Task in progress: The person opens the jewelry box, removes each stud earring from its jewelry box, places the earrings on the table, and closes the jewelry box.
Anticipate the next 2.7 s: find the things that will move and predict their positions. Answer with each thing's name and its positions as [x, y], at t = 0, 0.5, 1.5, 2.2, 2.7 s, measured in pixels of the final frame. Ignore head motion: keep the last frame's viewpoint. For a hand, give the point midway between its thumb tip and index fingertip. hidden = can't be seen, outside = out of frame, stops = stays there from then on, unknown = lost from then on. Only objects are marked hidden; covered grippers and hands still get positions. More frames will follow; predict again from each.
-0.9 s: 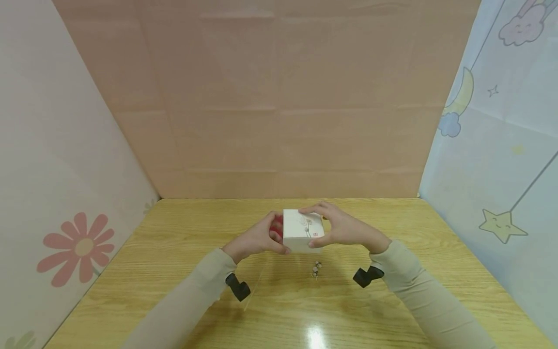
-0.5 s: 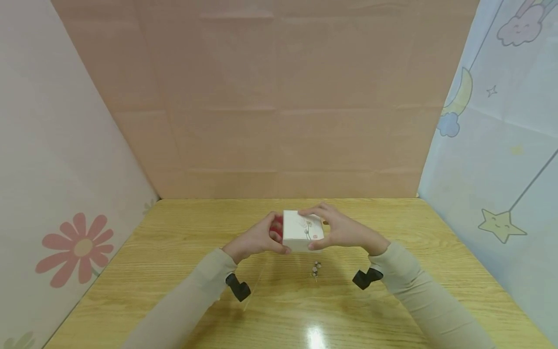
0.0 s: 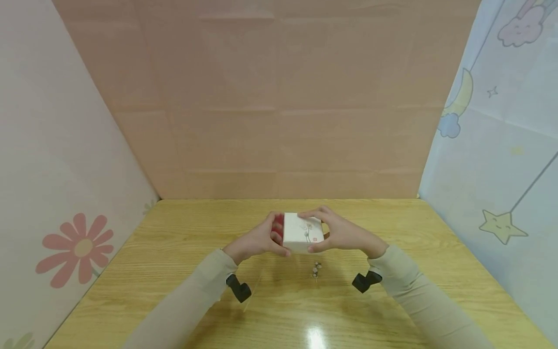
white jewelry box lid: [303, 232] [305, 231] [325, 220] [323, 230] [323, 233]
left hand: [293, 236] [297, 234] [318, 221] [317, 232] [317, 235]
right hand: [309, 235] [310, 235] [332, 221] [330, 230] [329, 233]

